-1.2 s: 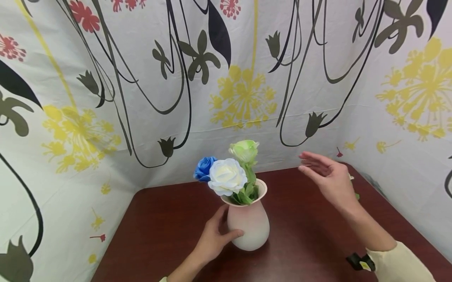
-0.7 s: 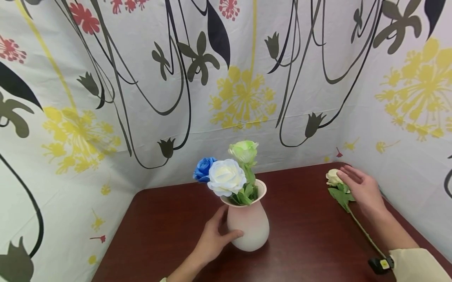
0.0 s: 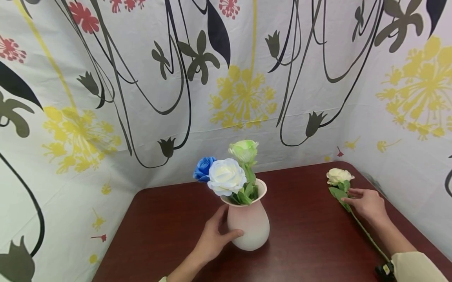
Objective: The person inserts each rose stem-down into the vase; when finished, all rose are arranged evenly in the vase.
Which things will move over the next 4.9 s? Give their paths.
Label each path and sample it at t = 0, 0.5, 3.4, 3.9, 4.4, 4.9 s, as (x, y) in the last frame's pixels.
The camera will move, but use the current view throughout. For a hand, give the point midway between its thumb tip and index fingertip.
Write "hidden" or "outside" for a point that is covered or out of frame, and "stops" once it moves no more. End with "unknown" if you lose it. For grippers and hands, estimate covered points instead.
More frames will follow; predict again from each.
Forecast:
cream rose: (342, 196) (341, 196) hidden hidden hidden (297, 139)

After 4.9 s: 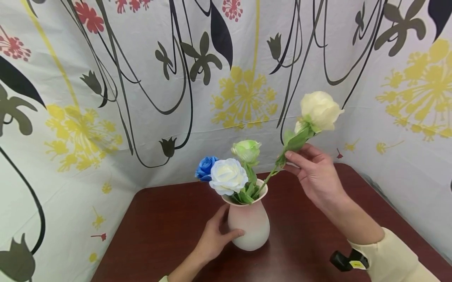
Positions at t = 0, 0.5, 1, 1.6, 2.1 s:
cream rose: (298, 140) (279, 159) (270, 171) stops
right hand: (292, 149) (270, 172) (262, 182) (263, 178) (266, 184)

